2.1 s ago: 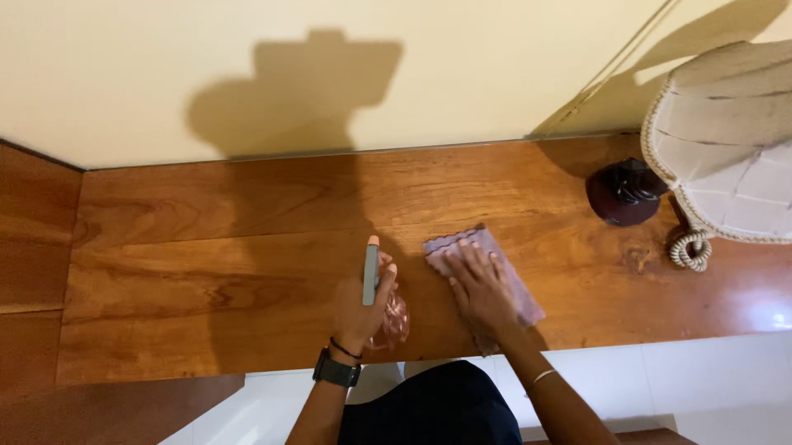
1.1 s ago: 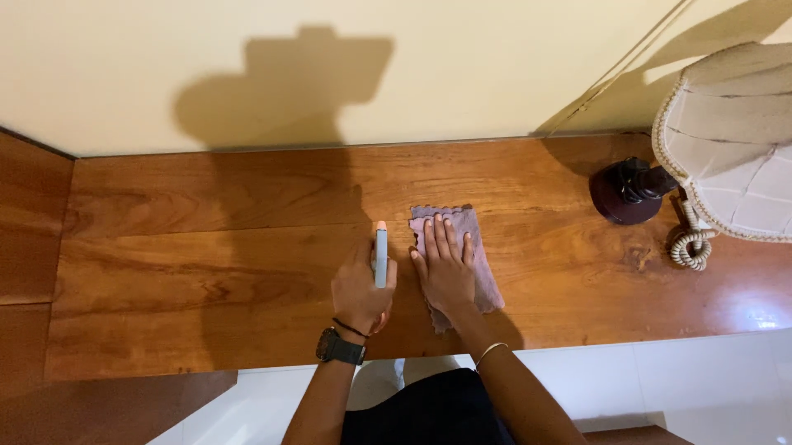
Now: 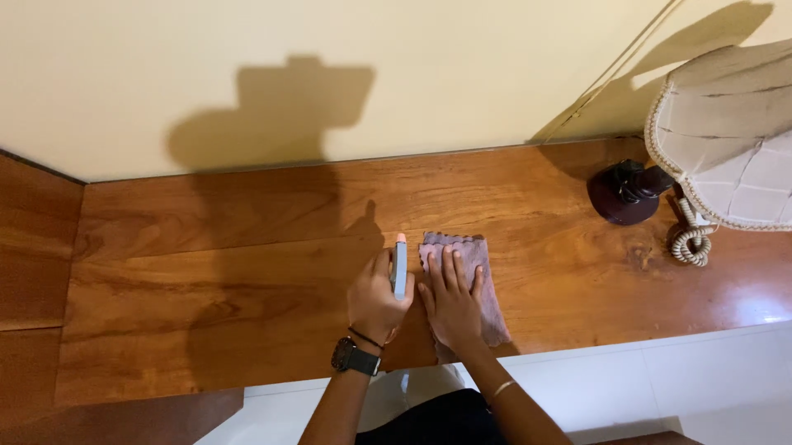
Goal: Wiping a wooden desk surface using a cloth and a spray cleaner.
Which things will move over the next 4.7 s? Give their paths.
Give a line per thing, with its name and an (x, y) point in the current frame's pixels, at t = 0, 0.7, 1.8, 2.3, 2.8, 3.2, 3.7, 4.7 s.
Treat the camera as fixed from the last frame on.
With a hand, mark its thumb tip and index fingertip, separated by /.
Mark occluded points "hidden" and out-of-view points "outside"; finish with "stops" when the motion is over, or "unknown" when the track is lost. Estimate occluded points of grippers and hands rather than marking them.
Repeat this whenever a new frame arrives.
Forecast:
pink spray bottle with grey trigger head: (398, 282) (381, 282) (362, 295) (354, 304) (355, 306) (356, 304) (356, 306) (352, 295)
mauve cleaning cloth: (462, 292) (452, 279) (466, 280) (474, 289) (477, 306) (456, 311) (477, 308) (452, 245)
left hand: (408, 275)/(395, 255) (388, 273)/(379, 256) (373, 282)/(377, 266) (368, 293)/(375, 276) (367, 293)/(374, 279) (367, 291)/(371, 278) (367, 293)/(370, 278) (366, 292)/(367, 265)
right hand: (421, 286)/(431, 256) (429, 262)/(437, 228) (414, 272)/(434, 244) (443, 266)/(459, 243) (451, 301)/(448, 277) (435, 300)/(445, 276) (456, 300)/(455, 272) (427, 241)/(420, 217)

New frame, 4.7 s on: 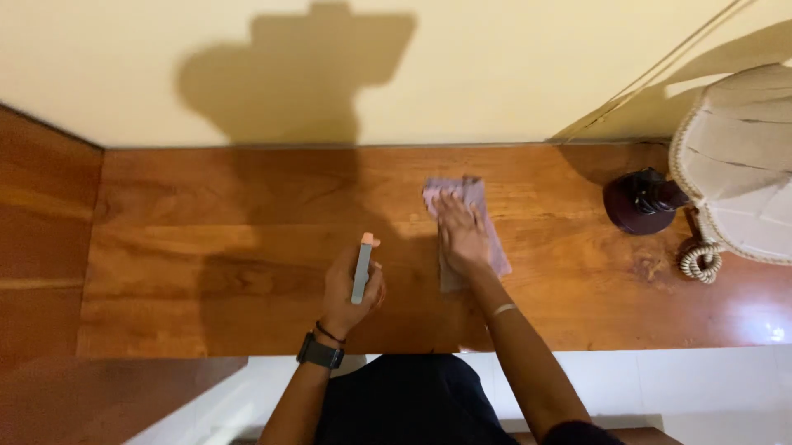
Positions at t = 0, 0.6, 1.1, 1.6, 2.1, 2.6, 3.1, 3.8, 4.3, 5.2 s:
pink spray bottle with grey trigger head: (363, 277) (355, 291) (342, 308) (345, 304) (336, 305) (346, 302) (348, 292) (265, 281) (232, 272) (219, 264)
mauve cleaning cloth: (464, 231) (462, 248) (460, 244) (470, 205) (455, 201) (401, 203) (422, 238) (361, 233) (363, 215) (336, 202)
left hand: (377, 274)/(379, 247) (370, 279)/(365, 252) (355, 293)/(356, 271) (356, 291)/(354, 272) (352, 290)/(348, 269) (359, 289)/(357, 264) (362, 282)/(359, 256) (280, 275)/(277, 250) (248, 265)/(248, 241) (237, 254)/(239, 239)
right hand: (439, 227)/(432, 202) (429, 245)/(428, 219) (440, 236)/(436, 208) (445, 184)/(457, 163) (434, 182)/(435, 162) (376, 195)/(370, 176) (397, 233)/(400, 207) (324, 242)/(326, 208) (332, 205)/(341, 178) (307, 198)/(306, 176)

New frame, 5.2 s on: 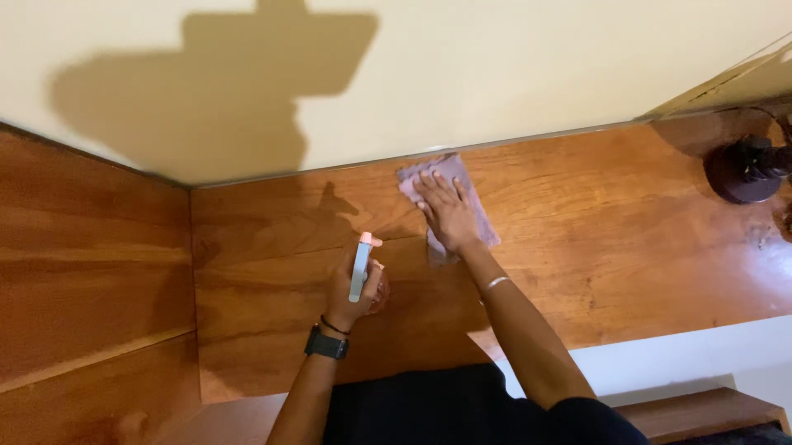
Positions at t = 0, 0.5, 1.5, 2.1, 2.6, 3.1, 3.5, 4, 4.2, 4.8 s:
pink spray bottle with grey trigger head: (364, 276) (368, 281) (356, 277) (356, 286) (363, 297) (380, 315) (388, 317) (398, 323) (410, 326) (407, 325)
mauve cleaning cloth: (447, 205) (457, 193) (469, 190) (460, 253) (454, 271) (465, 267) (495, 300) (528, 307) (558, 296) (520, 315)
left hand: (378, 264)/(379, 251) (382, 271)/(386, 251) (367, 265)/(369, 243) (368, 270)/(365, 252) (372, 279)/(365, 262) (390, 299)/(384, 281) (398, 299)/(389, 281) (409, 309)/(404, 288) (428, 313)/(414, 289) (426, 313)/(423, 287)
right hand: (419, 204)/(414, 182) (417, 180)/(424, 160) (431, 171)/(449, 150) (436, 249)/(423, 229) (418, 274)/(414, 246) (430, 264)/(429, 240) (456, 305)/(448, 281) (494, 305)/(489, 282) (526, 286)/(530, 260) (482, 301)/(501, 276)

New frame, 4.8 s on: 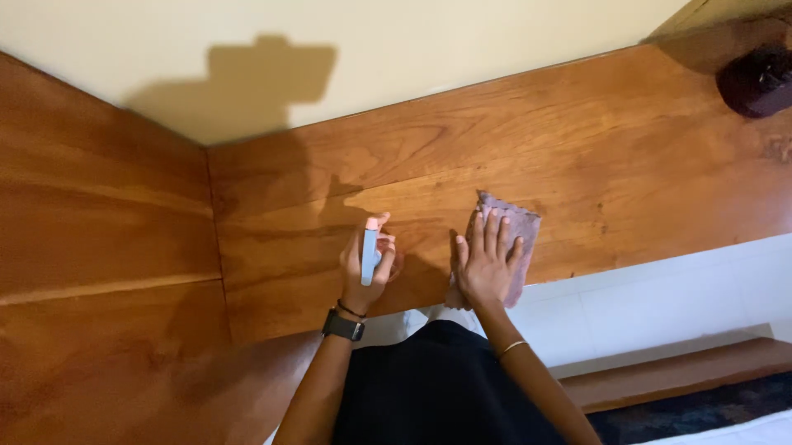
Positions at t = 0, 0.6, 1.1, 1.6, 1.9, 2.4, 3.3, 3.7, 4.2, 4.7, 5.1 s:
pink spray bottle with grey trigger head: (372, 256) (314, 260) (300, 269) (299, 267) (304, 266) (303, 252) (312, 234) (309, 233) (310, 226) (304, 240) (272, 236)
mauve cleaning cloth: (496, 251) (436, 242) (414, 272) (420, 267) (446, 228) (391, 224) (383, 194) (382, 149) (385, 164) (358, 186) (370, 206)
left hand: (392, 244)/(387, 218) (334, 253)/(328, 227) (320, 262)/(315, 236) (318, 256)/(310, 231) (321, 257)/(318, 233) (317, 241)/(311, 211) (318, 226)/(312, 208) (315, 224)/(309, 204) (314, 220)/(309, 202) (313, 238)/(312, 211) (288, 233)/(284, 206)
right hand: (458, 238)/(478, 214) (391, 225)/(426, 203) (383, 277)/(380, 249) (391, 263)/(387, 237) (414, 215)/(429, 188) (358, 230)/(352, 205) (356, 196)/(343, 177) (358, 148)/(344, 125) (350, 157)/(351, 132) (324, 181)/(319, 158) (332, 195)/(337, 165)

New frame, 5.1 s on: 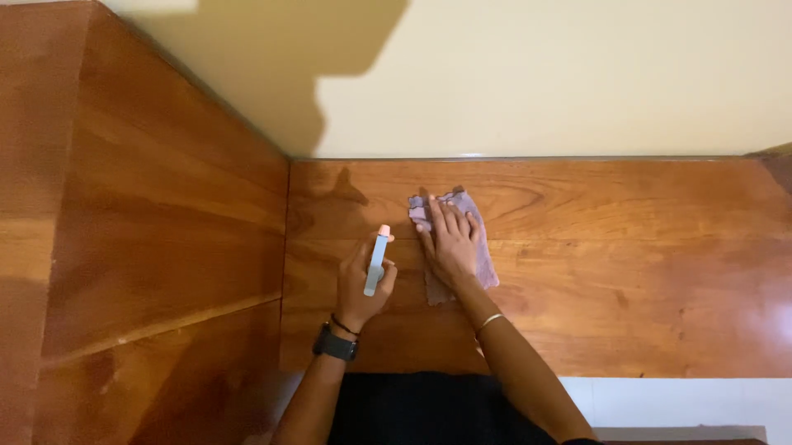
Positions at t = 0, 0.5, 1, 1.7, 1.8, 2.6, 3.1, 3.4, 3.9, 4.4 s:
pink spray bottle with grey trigger head: (375, 265) (366, 268) (374, 270) (376, 271) (373, 273) (367, 281) (366, 280) (359, 289) (353, 287) (364, 278)
left hand: (389, 264)/(394, 239) (380, 268)/(385, 241) (385, 271)/(389, 245) (390, 270)/(393, 241) (388, 271)/(390, 241) (384, 276)/(387, 247) (381, 278)/(386, 252) (376, 284)/(381, 260) (368, 285)/(373, 259) (379, 273)/(383, 245)

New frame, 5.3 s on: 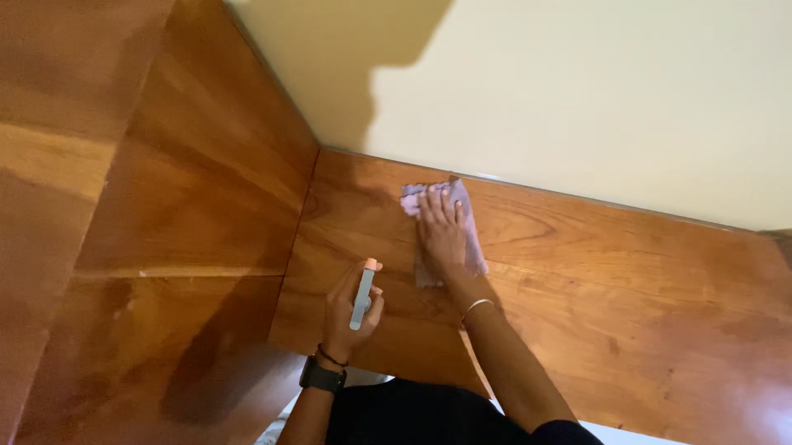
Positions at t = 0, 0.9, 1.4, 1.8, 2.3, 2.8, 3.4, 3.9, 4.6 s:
pink spray bottle with grey trigger head: (363, 298) (330, 280) (324, 274) (300, 271) (298, 267) (293, 265) (302, 262) (306, 279) (321, 334)
mauve cleaning cloth: (444, 232) (430, 218) (411, 210) (364, 193) (354, 189) (353, 199) (361, 218) (360, 245) (359, 280)
left hand: (377, 293)/(383, 266) (350, 274)/(355, 255) (339, 272)/(339, 239) (314, 267)/(314, 237) (312, 268)/(315, 239) (308, 264)/(307, 236) (317, 265)/(317, 243) (321, 279)/(323, 258) (336, 329)/(330, 299)
right hand: (419, 218)/(418, 195) (394, 197)/(419, 174) (381, 188)/(395, 164) (329, 180)/(337, 154) (322, 182)/(323, 157) (333, 187)/(321, 185) (331, 219)/(324, 205) (333, 252)/(320, 233) (338, 297)/(323, 280)

